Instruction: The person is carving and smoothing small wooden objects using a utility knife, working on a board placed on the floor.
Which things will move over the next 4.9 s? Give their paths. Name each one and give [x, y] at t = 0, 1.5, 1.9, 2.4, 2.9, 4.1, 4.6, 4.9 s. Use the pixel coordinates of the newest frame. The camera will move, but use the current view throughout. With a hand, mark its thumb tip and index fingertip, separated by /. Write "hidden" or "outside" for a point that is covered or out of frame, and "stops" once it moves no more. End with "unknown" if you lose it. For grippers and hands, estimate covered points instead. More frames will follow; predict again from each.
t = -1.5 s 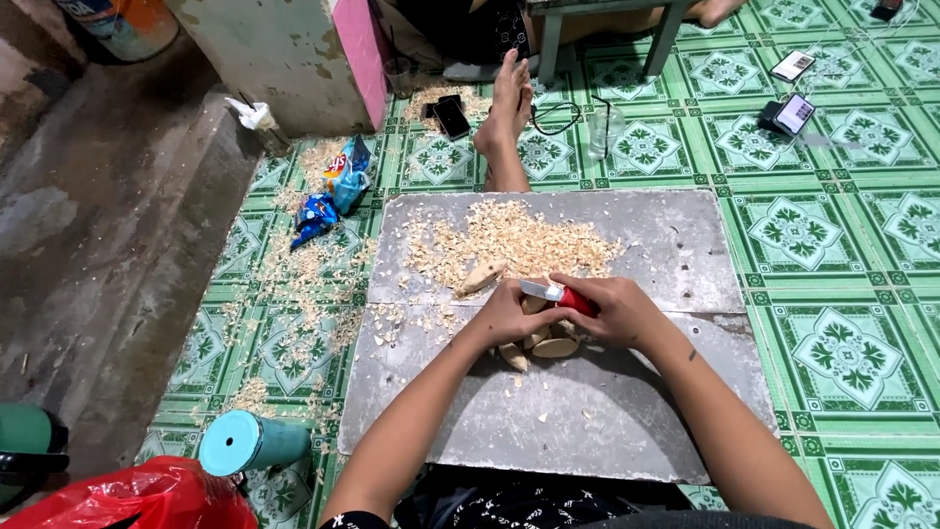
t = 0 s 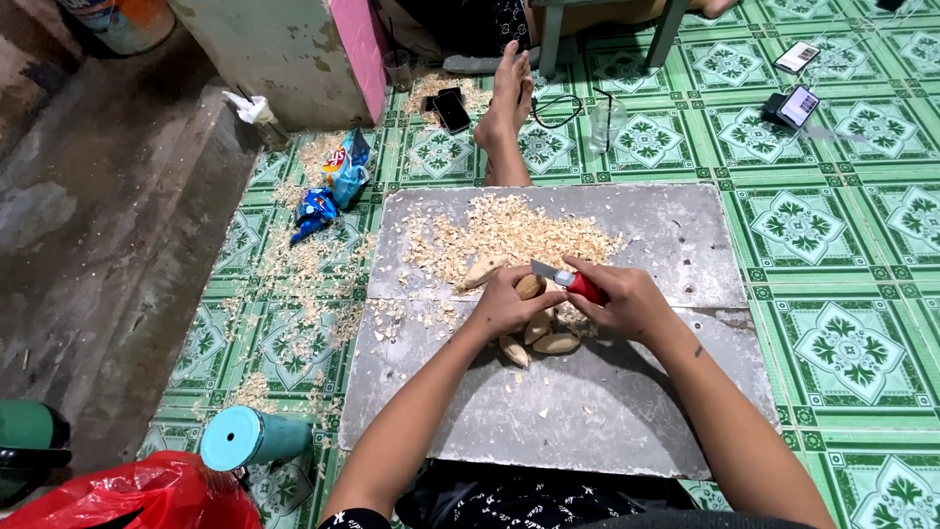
red-handled utility knife: [570, 281] [583, 265] [570, 277] [562, 299] [567, 279] [567, 277] [557, 294] [560, 291]
left hand: [563, 300]/[540, 302] [546, 283]/[546, 263] [553, 298]/[551, 286] [568, 311]/[540, 306] [562, 294]/[535, 304] [557, 294]/[529, 302] [562, 312]/[545, 303] [564, 306]/[535, 311]
right hand: [572, 297]/[565, 258] [582, 279]/[578, 241] [571, 293]/[566, 256] [569, 310]/[551, 272] [573, 294]/[565, 254] [571, 293]/[565, 252] [565, 309]/[553, 271] [566, 304]/[555, 267]

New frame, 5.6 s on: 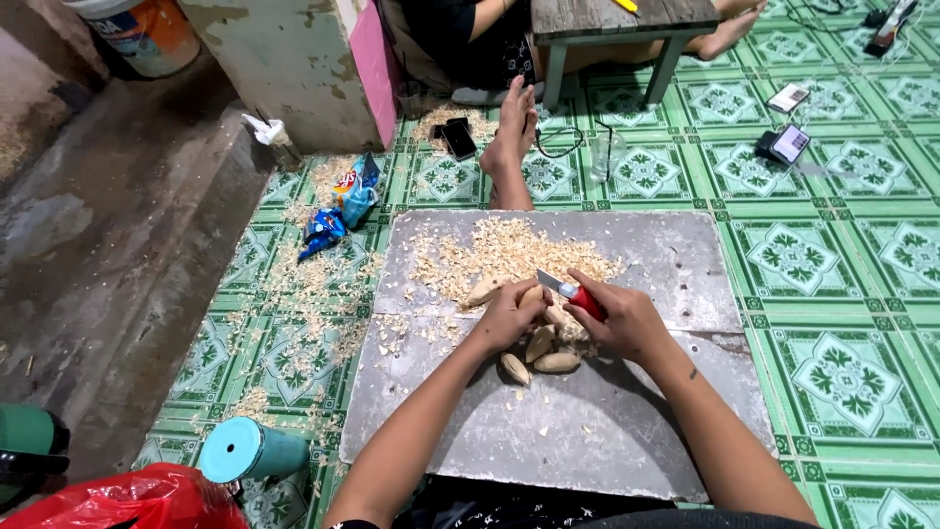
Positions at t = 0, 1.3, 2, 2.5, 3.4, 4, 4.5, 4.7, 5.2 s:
red-handled utility knife: [571, 292] [563, 306] [566, 301] [561, 310] [566, 303] [570, 296] [565, 303] stops
left hand: [544, 304]/[548, 304] [557, 318]/[556, 312] [568, 318]/[537, 325] [566, 327]/[553, 319] [567, 318]/[548, 313] [545, 301]/[548, 275] [562, 319]/[556, 298] [564, 322]/[553, 312] [568, 323]/[547, 315]
right hand: [573, 309]/[571, 270] [568, 323]/[559, 285] [570, 319]/[563, 281] [570, 326]/[558, 291] [572, 321]/[562, 283] [573, 313]/[569, 279] [569, 319]/[560, 286] [571, 323]/[559, 289] [568, 325]/[555, 292]

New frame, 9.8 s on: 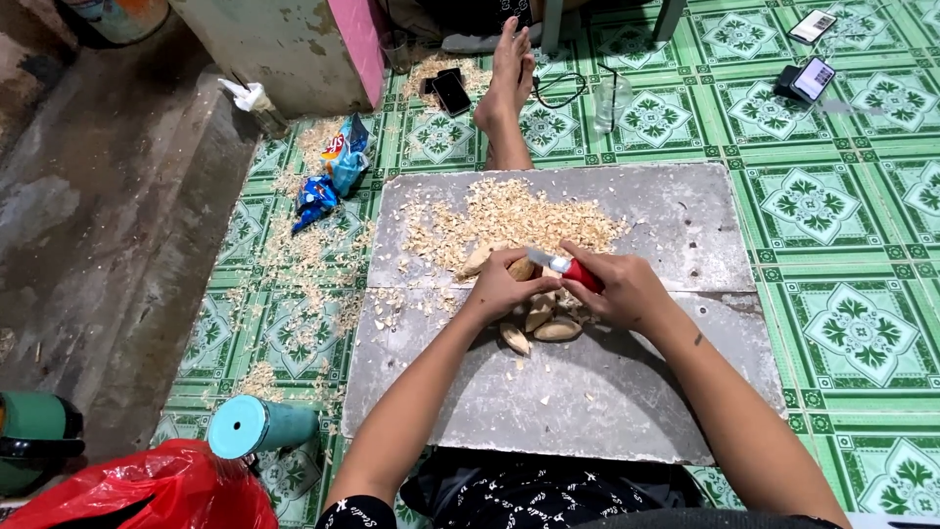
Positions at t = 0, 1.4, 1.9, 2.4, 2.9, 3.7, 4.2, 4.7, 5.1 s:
red-handled utility knife: [566, 266] [557, 286] [562, 267] [565, 266] [556, 279] [580, 248] [573, 256] [575, 274] [567, 272]
tapered oval wooden piece: [521, 269] [527, 280] [518, 268] [523, 269] [528, 276] [528, 265] [523, 254] [532, 252] [537, 258]
left hand: [564, 289]/[541, 283] [563, 295]/[533, 289] [560, 275]/[533, 283] [565, 287]/[536, 280] [566, 295]/[539, 291] [553, 274]/[553, 264] [536, 250]/[540, 234] [540, 258]/[539, 227] [555, 271]/[545, 220]
right hand: [568, 283]/[562, 243] [564, 300]/[548, 265] [568, 283]/[559, 246] [569, 283]/[561, 245] [566, 294]/[553, 259] [581, 263]/[579, 222] [582, 281]/[580, 244] [579, 285]/[574, 245] [550, 298]/[532, 241]

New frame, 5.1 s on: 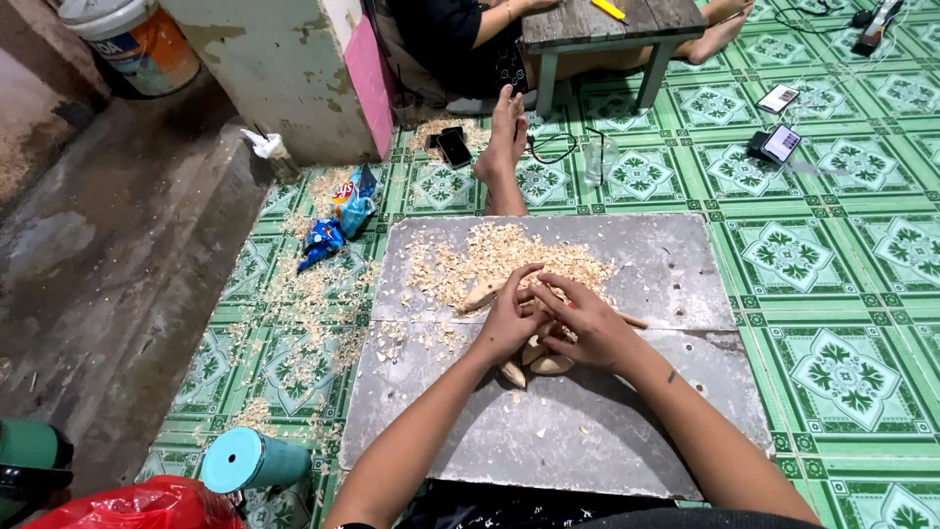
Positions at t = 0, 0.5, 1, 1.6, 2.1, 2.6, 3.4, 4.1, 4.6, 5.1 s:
tapered oval wooden piece: [535, 301] [543, 312] [550, 312] [554, 311] [555, 311] [554, 310] [554, 310] [554, 310] [555, 311] [535, 291]
left hand: [551, 314]/[542, 267] [546, 311]/[542, 267] [528, 286]/[536, 265] [521, 286]/[534, 275] [516, 280]/[525, 271] [533, 290]/[544, 274] [535, 291]/[546, 279] [532, 294]/[543, 282] [539, 307]/[550, 282] [533, 291]/[530, 270]
right hand: [546, 339]/[530, 285] [543, 341]/[529, 293] [546, 335]/[538, 290] [548, 337]/[542, 288] [549, 335]/[542, 290] [549, 334]/[542, 291] [549, 335]/[541, 290] [549, 338]/[540, 293] [548, 337]/[539, 294] [572, 310]/[570, 283]

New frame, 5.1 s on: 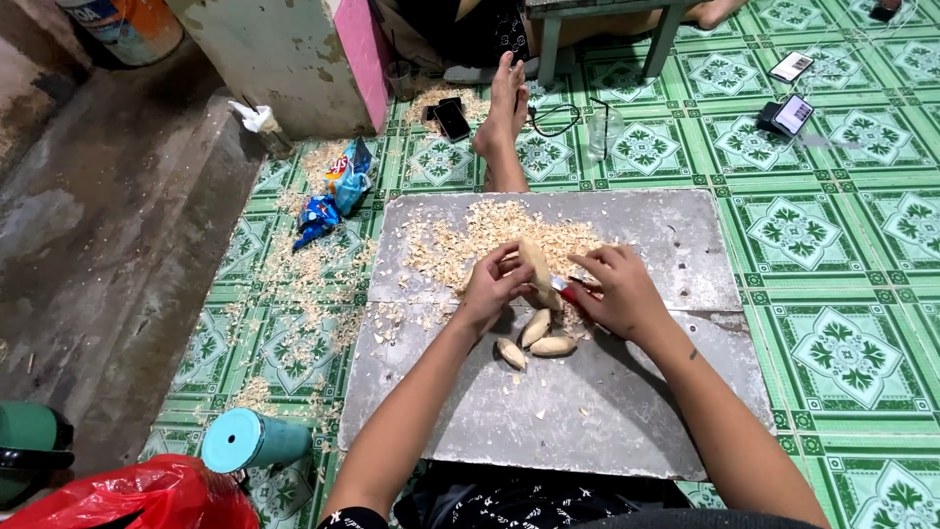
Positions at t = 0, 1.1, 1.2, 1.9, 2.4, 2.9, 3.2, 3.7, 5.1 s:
red-handled utility knife: [567, 289] [577, 268] [580, 269] [571, 279] [547, 297] [552, 295] [556, 292] [548, 301] [551, 293]
tapered oval wooden piece: [535, 266] [527, 281] [525, 283] [524, 282] [530, 285] [526, 283] [521, 280] [529, 288] [522, 280]
left hand: [532, 266]/[529, 244] [536, 279]/[541, 255] [528, 280]/[541, 257] [534, 294]/[539, 272] [561, 315]/[540, 301] [561, 313]/[532, 303] [559, 306]/[534, 295] [557, 318]/[538, 306] [559, 308]/[529, 302]
right hand: [572, 286]/[571, 258] [573, 280]/[563, 245] [575, 273]/[564, 242] [569, 291]/[569, 267] [559, 310]/[552, 270] [563, 309]/[555, 271] [567, 306]/[558, 265] [563, 319]/[552, 278] [564, 309]/[552, 269]

